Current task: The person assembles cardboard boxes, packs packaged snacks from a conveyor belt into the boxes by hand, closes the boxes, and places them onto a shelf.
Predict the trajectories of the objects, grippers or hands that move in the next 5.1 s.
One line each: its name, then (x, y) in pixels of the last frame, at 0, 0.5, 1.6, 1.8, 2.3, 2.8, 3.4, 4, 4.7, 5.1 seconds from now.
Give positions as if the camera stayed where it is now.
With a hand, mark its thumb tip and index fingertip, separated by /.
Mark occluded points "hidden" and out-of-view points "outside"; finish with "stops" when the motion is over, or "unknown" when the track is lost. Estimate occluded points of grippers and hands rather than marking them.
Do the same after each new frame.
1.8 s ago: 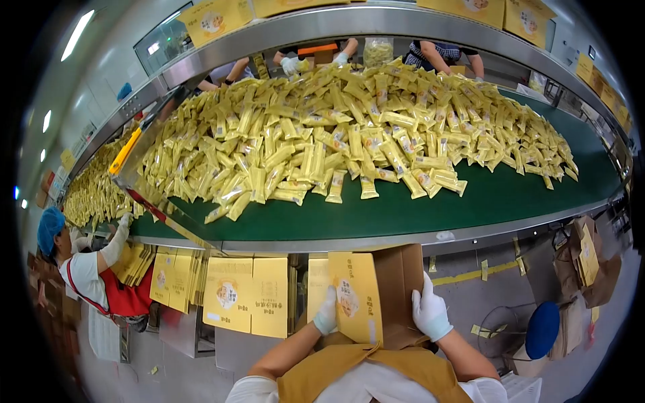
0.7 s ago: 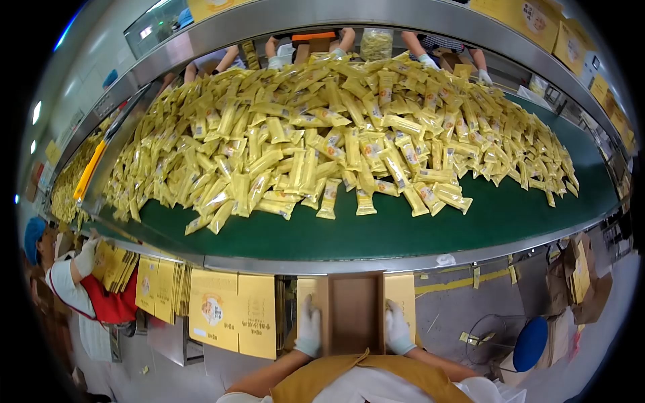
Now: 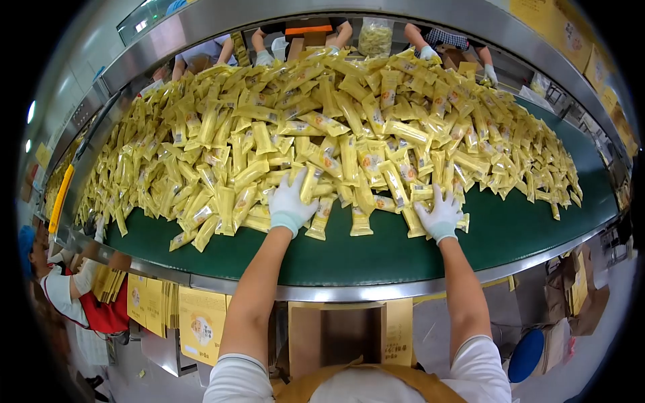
bunch of yellow snack packets: (305, 191) (319, 261) (328, 260) (332, 242) (310, 252) (311, 269) (307, 208) (316, 266) (322, 322) (358, 334)
bunch of yellow snack packets: (428, 201) (414, 232) (427, 235) (447, 222) (430, 241) (436, 244) (391, 231) (412, 254) (341, 351) (341, 358)
left hand: (317, 203)/(306, 170) (325, 285)/(328, 264) (328, 280)/(327, 258) (328, 259)/(330, 239) (308, 260)/(315, 241) (315, 292)/(305, 244) (313, 191)/(298, 191) (324, 293)/(318, 247) (324, 328)/(319, 284) (360, 343)/(365, 314)
right hand: (417, 205)/(437, 185) (405, 266)/(418, 231) (423, 254)/(429, 236) (446, 237)/(456, 226) (433, 252)/(440, 236) (426, 268)/(447, 233) (373, 251)/(403, 228) (408, 280)/(422, 245) (349, 362)/(337, 346) (339, 369)/(327, 354)

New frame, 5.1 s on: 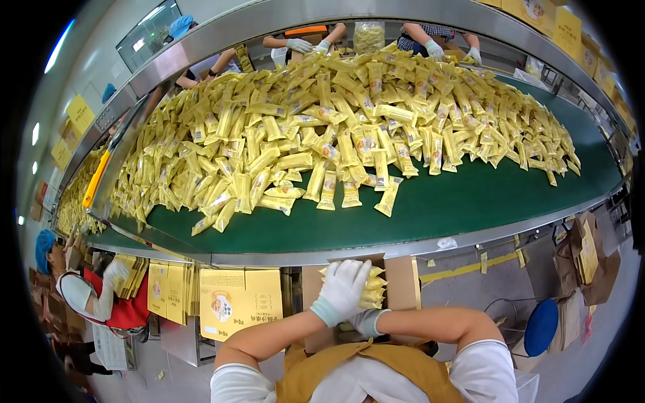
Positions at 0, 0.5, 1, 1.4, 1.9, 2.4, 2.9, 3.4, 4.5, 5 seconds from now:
bunch of yellow snack packets: hidden hidden hidden (292, 191) (284, 219) (285, 212) (323, 225) (266, 210) (277, 192) (304, 209)
bunch of yellow snack packets: hidden hidden hidden (371, 179) (388, 200) (409, 196) (423, 211) (372, 219) (363, 188) (395, 215)
left hand: (367, 295)/(368, 262) (370, 296)/(375, 265) (320, 213)/(321, 202) (326, 187)/(307, 179) (319, 239)/(312, 223) (295, 227)/(281, 202) (328, 241)/(317, 224) (273, 225)/(260, 216) (289, 183)/(280, 179) (315, 227)/(295, 200)
right hand: (352, 334)/(340, 319) (350, 334)/(350, 316) (382, 210)/(383, 201) (351, 191)/(366, 166) (384, 229)/(382, 207) (416, 212)/(417, 189) (417, 222)/(436, 205) (383, 223)/(377, 212) (350, 187)/(357, 190) (396, 239)/(401, 211)

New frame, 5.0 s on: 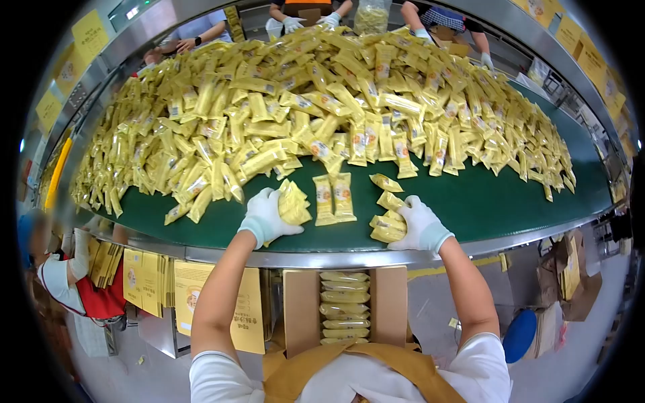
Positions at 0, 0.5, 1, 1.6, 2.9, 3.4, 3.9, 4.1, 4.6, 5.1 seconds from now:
bunch of yellow snack packets: (289, 205) (291, 216) (318, 296) (347, 307) (345, 289) stops
bunch of yellow snack packets: (390, 219) (397, 224) (342, 318) (337, 342) (346, 325) stops
bunch of yellow snack packets: hidden hidden hidden hidden (268, 185) (274, 183) (300, 197) (314, 208) (272, 213) (293, 211)
bunch of yellow snack packets: hidden hidden hidden hidden hidden (404, 151) (432, 205) (419, 204) (314, 232) (386, 209)
left hand: (300, 227)/(279, 193) (303, 236)/(272, 188) (319, 283)/(326, 252) (349, 332)/(355, 268) (353, 207)/(334, 173) (288, 193)/(272, 170) (303, 208)/(290, 199) (318, 221)/(305, 208) (280, 225)/(262, 216) (294, 223)/(282, 213)
right hand: (390, 248)/(398, 216) (394, 250)/(412, 199) (354, 339)/(329, 305) (343, 353)/(325, 324) (373, 207)/(382, 183) (388, 168)/(398, 145) (429, 217)/(442, 196) (414, 220)/(426, 200) (335, 236)/(331, 221) (396, 216)/(399, 206)

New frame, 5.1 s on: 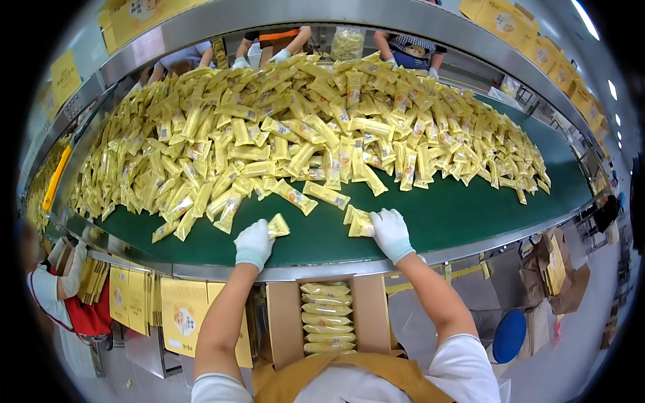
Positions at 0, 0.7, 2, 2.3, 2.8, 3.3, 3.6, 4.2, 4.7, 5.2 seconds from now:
yellow cardboard box: (328, 318) (328, 318) (326, 317) (329, 335) (344, 279) (186, 131) (152, 5) outside stops
yellow cardboard box: hidden hidden hidden hidden (319, 318) (319, 318) (319, 318) (319, 318) (330, 316) (340, 329)
bunch of yellow snack packets: (274, 228) (280, 242) (326, 312) (331, 329) (358, 270) (188, 98) hidden hidden hidden hidden
bunch of yellow snack packets: (360, 223) (368, 228) (341, 347) (332, 358) (331, 293) (125, 157) hidden hidden hidden hidden
left hand: (275, 240)/(263, 230) (277, 257)/(271, 225) (348, 356)/(344, 316) (300, 347)/(291, 325) (331, 326)/(311, 297) (170, 197)/(152, 176) (117, 41)/(116, 36) (203, 99)/(199, 77) (290, 304)/(262, 297) (269, 340)/(282, 323)
right hand: (370, 229)/(372, 219) (367, 254)/(381, 214) (334, 285)/(349, 270) (351, 300)/(348, 295) (390, 264)/(398, 266) (306, 109)/(284, 84) outside (222, 77)/(230, 34) (376, 298)/(390, 291) (428, 296)/(420, 281)

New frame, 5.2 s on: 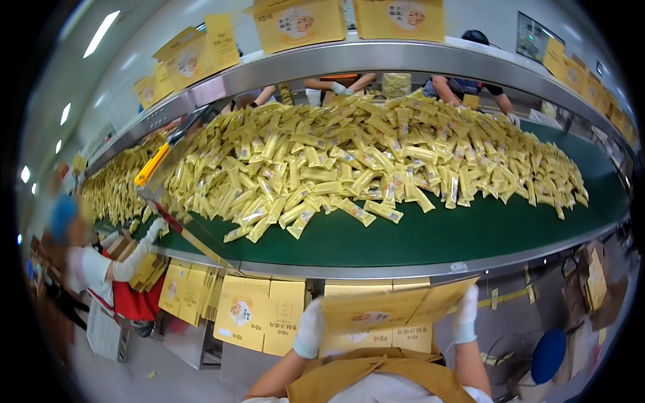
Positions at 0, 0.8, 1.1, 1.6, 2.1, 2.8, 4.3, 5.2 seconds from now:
yellow cardboard box: (388, 313) (421, 309) (381, 317) (383, 307) (392, 307) (394, 325) (376, 318) (376, 318)
bunch of yellow snack packets: hidden hidden hidden hidden hidden hidden (307, 209) (340, 245)
bunch of yellow snack packets: hidden hidden hidden hidden hidden hidden (402, 182) (414, 215)
left hand: (327, 314)/(339, 304) (367, 358)/(380, 350) (367, 328)/(353, 324) (379, 302)/(378, 282) (379, 335)/(390, 287) (351, 313)/(369, 313) (318, 194)/(303, 184) (342, 246)/(340, 230)
right hand: (465, 287)/(460, 278) (451, 293)/(459, 278) (418, 313)/(422, 305) (399, 333)/(414, 284) (430, 286)/(426, 275) (428, 326)/(442, 300) (390, 179)/(406, 169) (413, 236)/(412, 219)

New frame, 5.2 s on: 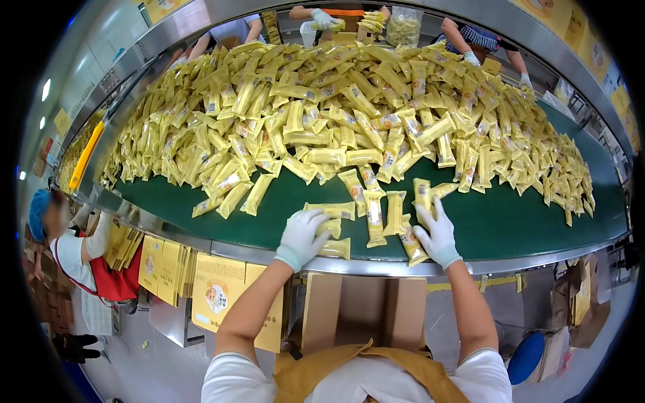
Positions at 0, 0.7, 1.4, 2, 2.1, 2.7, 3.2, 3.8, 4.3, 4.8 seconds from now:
bunch of yellow snack packets: (328, 234) (333, 252) (340, 206) (323, 222) (323, 223) (276, 210) (278, 195) (285, 207) (284, 217) (361, 310)
bunch of yellow snack packets: (423, 201) (450, 225) (419, 203) (425, 231) (425, 232) (434, 203) (441, 230) (423, 241) (433, 248) (354, 338)
left hand: (330, 235)/(328, 214) (325, 261)/(330, 239) (331, 216)/(336, 197) (327, 244)/(317, 204) (326, 244)/(315, 202) (292, 219)/(271, 198) (291, 208)/(266, 186) (298, 226)/(273, 201) (296, 232)/(264, 193) (359, 347)/(361, 270)
right hand: (418, 228)/(421, 207) (451, 242)/(459, 222) (418, 218)/(431, 207) (422, 252)/(441, 215) (424, 255)/(442, 218) (424, 213)/(444, 196) (434, 249)/(447, 224) (420, 265)/(431, 229) (426, 273)/(450, 220) (362, 348)/(349, 317)

